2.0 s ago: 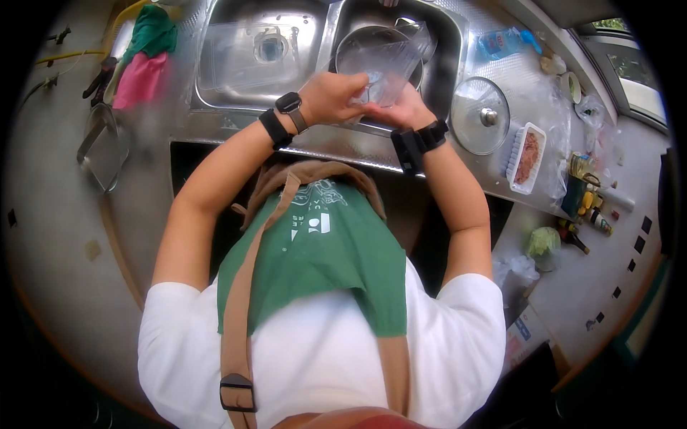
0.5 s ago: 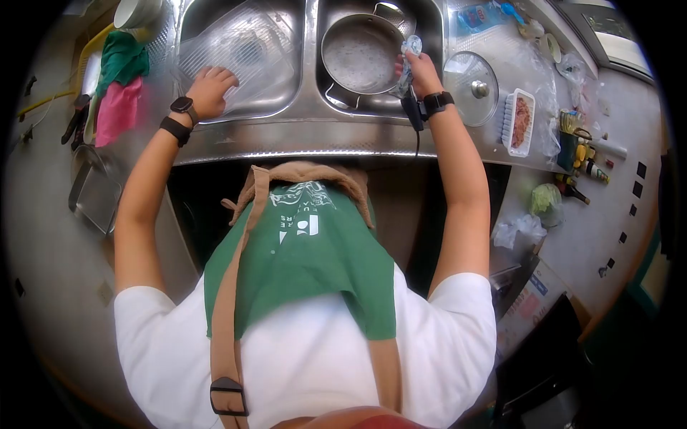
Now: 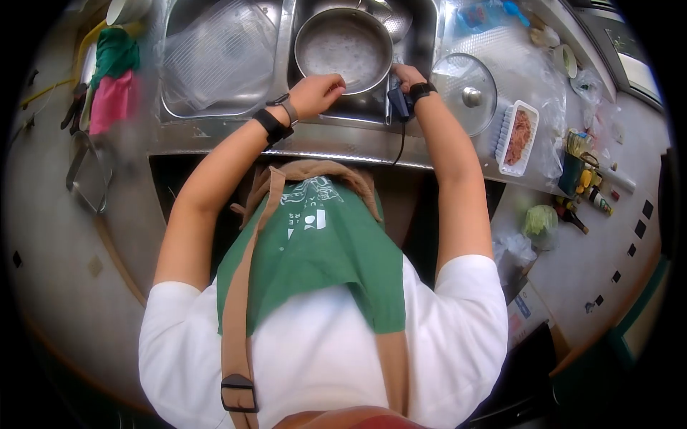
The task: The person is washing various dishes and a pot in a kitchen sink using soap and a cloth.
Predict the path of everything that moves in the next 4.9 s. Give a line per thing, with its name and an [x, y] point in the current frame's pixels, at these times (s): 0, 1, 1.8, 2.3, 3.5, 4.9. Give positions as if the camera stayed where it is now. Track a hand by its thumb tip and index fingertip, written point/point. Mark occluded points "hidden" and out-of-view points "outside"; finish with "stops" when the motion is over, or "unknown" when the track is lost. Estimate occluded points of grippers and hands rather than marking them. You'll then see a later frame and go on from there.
blue and white dishcloth: [396, 66] [412, 49] [374, 27] [364, 54] [341, 40] [313, 47]
long-handled steel skimmer: [391, 21] [379, 47] [295, 52] [310, 51] [322, 46] [331, 40]
left hand: [341, 87]/[342, 84] [308, 117]/[321, 101] [222, 106]/[233, 84] [271, 59]/[274, 53] [283, 61]/[287, 57] [253, 22]/[263, 30]
right hand: [390, 65]/[390, 73] [418, 43]/[414, 40] [369, 26]/[363, 22] [364, 54]/[367, 50] [336, 37]/[340, 30] [324, 43]/[315, 39]

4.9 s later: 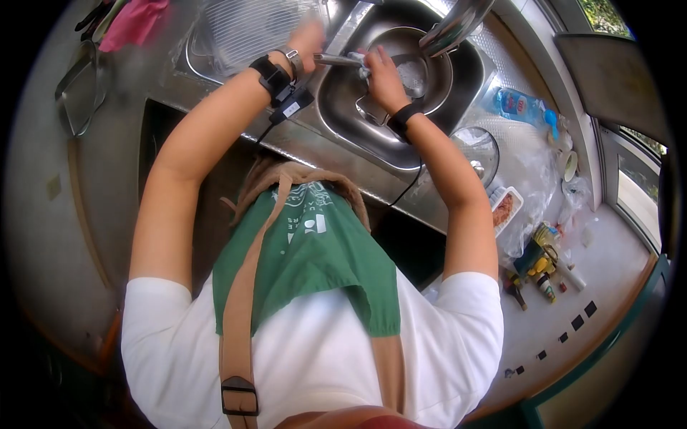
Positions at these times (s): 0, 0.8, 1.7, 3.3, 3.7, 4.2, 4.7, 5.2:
blue and white dishcloth: [363, 66] [414, 61] hidden [391, 68] [415, 72] [397, 84] [393, 59] [386, 57]
long-handled steel skimmer: [376, 62] [385, 72] [374, 71] [367, 78] [362, 72] [356, 73] [363, 68] [363, 81]
left hand: [323, 16]/[326, 26] [324, 82]/[347, 69] [311, 87]/[330, 69] [321, 102]/[319, 91] [310, 86]/[315, 73] [297, 82]/[302, 71] [310, 80]/[315, 69] [326, 92]/[325, 85]
right hand: [375, 68]/[369, 61] [410, 63]/[414, 53] [391, 48]/[389, 53] [377, 65]/[385, 68] [418, 71]/[414, 64] [402, 71]/[402, 70] [393, 43]/[385, 51] [372, 70]/[373, 59]

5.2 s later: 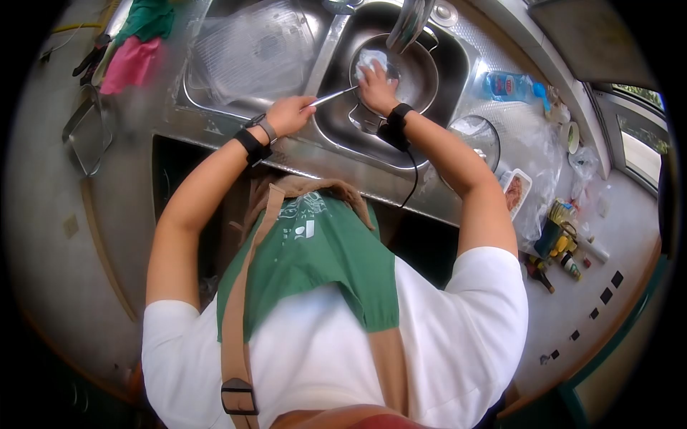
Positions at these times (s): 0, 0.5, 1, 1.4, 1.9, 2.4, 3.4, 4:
blue and white dishcloth: [370, 62] [379, 87] [395, 78] [415, 62] [378, 67] [419, 60] [393, 95] [393, 95]
long-handled steel skimmer: [352, 89] [371, 102] [364, 105] [366, 82] [358, 85] [351, 71] [263, 54] [278, 55]
left hand: [319, 105]/[317, 99] [323, 118]/[310, 115] [300, 123]/[288, 118] [304, 115]/[294, 112] [317, 118]/[304, 120] [298, 109]/[284, 110] [217, 100]/[210, 94] [245, 81]/[248, 70]
right hand: [360, 77]/[359, 66] [376, 72]/[373, 69] [390, 67]/[386, 71] [421, 58]/[409, 52] [394, 70]/[387, 64] [414, 55]/[405, 46] [429, 109]/[428, 108] [476, 145]/[485, 144]

